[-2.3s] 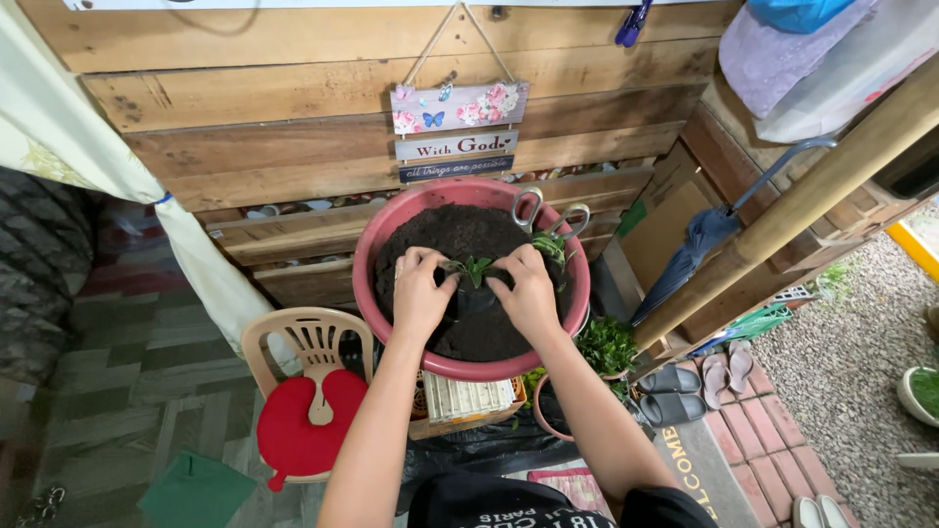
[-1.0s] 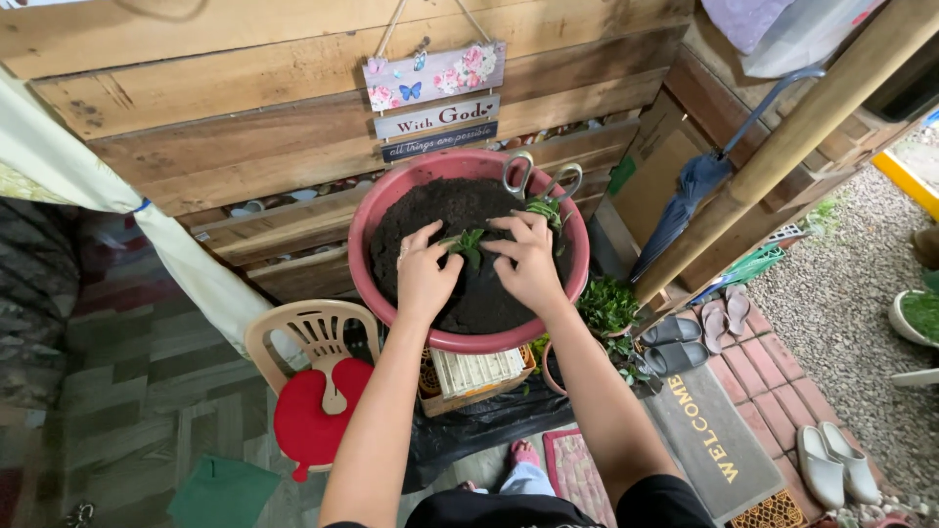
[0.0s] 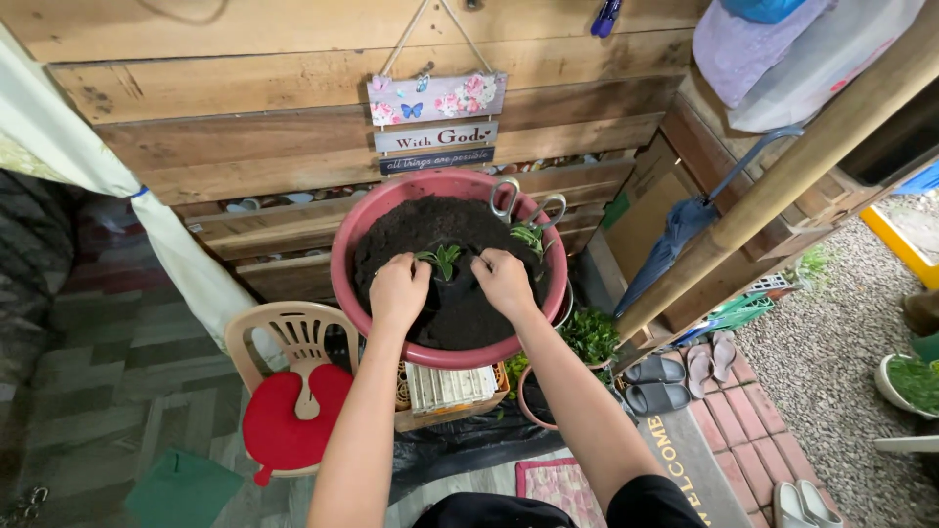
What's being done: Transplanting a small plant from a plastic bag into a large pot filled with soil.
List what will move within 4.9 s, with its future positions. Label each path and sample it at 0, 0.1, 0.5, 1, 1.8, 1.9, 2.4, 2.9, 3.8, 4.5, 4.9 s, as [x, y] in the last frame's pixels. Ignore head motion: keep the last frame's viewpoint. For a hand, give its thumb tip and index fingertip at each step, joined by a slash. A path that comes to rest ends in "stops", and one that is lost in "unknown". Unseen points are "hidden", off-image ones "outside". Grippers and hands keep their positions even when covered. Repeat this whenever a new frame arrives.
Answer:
left hand: [421, 261]/[415, 265] [422, 259]/[418, 260] [417, 240]/[420, 243] [403, 257]/[393, 252] [425, 268]/[416, 258] [429, 274]/[424, 254] [435, 267]/[432, 258] [434, 269]/[431, 258] [417, 256]/[418, 267] [433, 275]/[432, 267] [435, 276]/[437, 266]
right hand: [473, 260]/[482, 269] [467, 258]/[477, 265] [462, 256]/[464, 236] [473, 245]/[484, 258] [471, 260]/[473, 248] [463, 271]/[464, 248] [456, 269]/[461, 259] [465, 258]/[463, 249] [448, 277]/[451, 278] [469, 265]/[474, 259] [485, 255]/[480, 247]

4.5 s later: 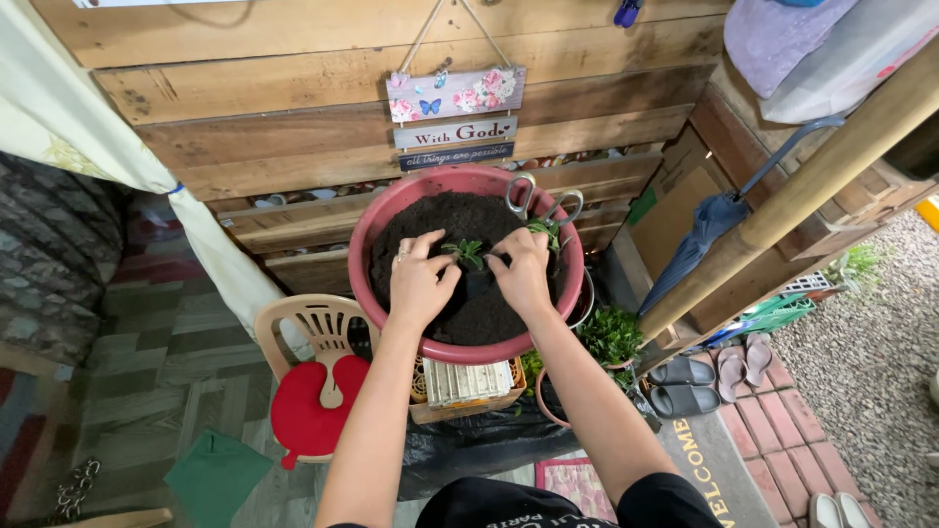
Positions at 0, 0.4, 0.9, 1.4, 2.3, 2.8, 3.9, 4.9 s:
left hand: [453, 269]/[453, 262] [455, 270]/[458, 260] [451, 268]/[450, 259] [452, 269]/[456, 260] [445, 284]/[452, 271] [478, 307]/[476, 275] [442, 289]/[443, 268] [467, 299]/[449, 256]
right hand: [490, 260]/[495, 254] [506, 250]/[502, 242] [504, 268]/[481, 253] [506, 267]/[486, 257] [498, 271]/[481, 266] [519, 265]/[497, 248] [485, 277]/[461, 277] [496, 288]/[501, 287]

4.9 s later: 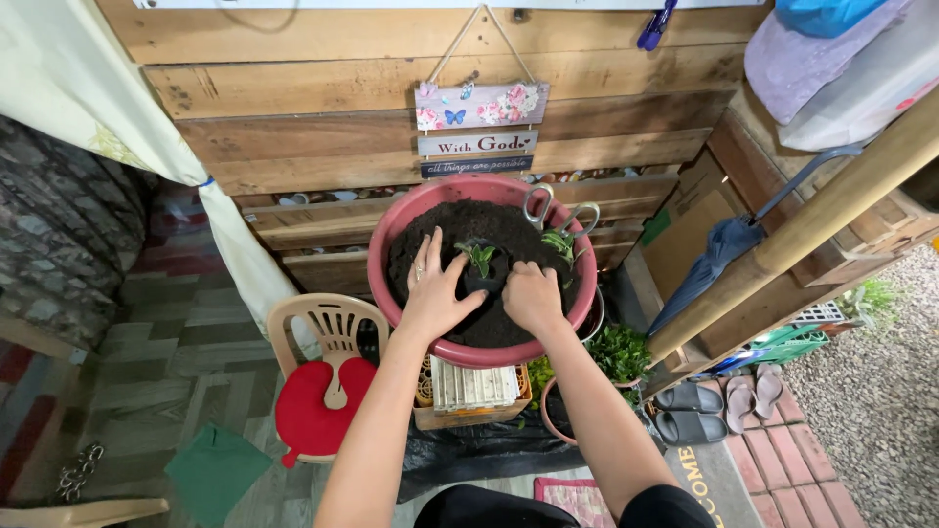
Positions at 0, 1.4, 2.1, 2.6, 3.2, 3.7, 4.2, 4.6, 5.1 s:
left hand: [482, 299]/[466, 257] [481, 300]/[479, 269] [479, 297]/[479, 267] [492, 297]/[475, 247] [454, 288]/[463, 269] [464, 286]/[468, 271] [487, 292]/[471, 259] [485, 287]/[469, 252] [472, 271]/[452, 238]
right hand: [510, 291]/[514, 291] [523, 298]/[514, 291] [499, 246]/[471, 250] [535, 268]/[520, 261] [500, 317]/[489, 312] [508, 290]/[488, 278] [520, 275]/[500, 256] [528, 275]/[508, 258] [526, 288]/[515, 250]

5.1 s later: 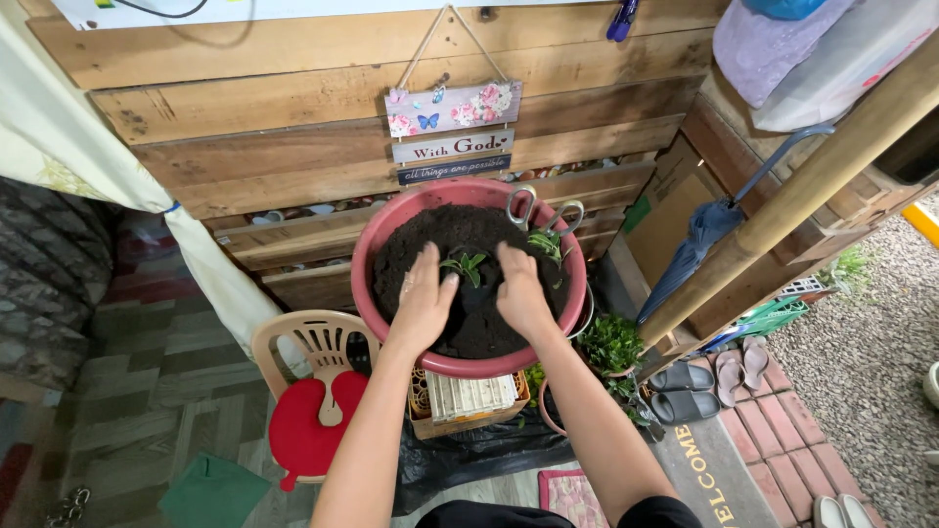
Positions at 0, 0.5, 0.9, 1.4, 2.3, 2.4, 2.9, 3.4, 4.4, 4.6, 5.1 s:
left hand: [452, 277]/[429, 245] [450, 274]/[441, 248] [453, 266]/[437, 279] [446, 266]/[438, 277] [436, 260]/[428, 275] [436, 260]/[428, 276] [445, 271]/[435, 282] [439, 257]/[443, 272] [429, 247]/[451, 242] [410, 247]/[423, 249] [443, 264]/[429, 283]
right hand: [508, 288]/[494, 251] [499, 299]/[497, 237] [493, 266]/[510, 283] [490, 269]/[503, 280] [487, 280]/[487, 266] [489, 277]/[491, 270] [490, 277]/[494, 270] [507, 289]/[492, 286] [498, 297]/[497, 234] [513, 267]/[521, 232] [496, 261]/[507, 271]

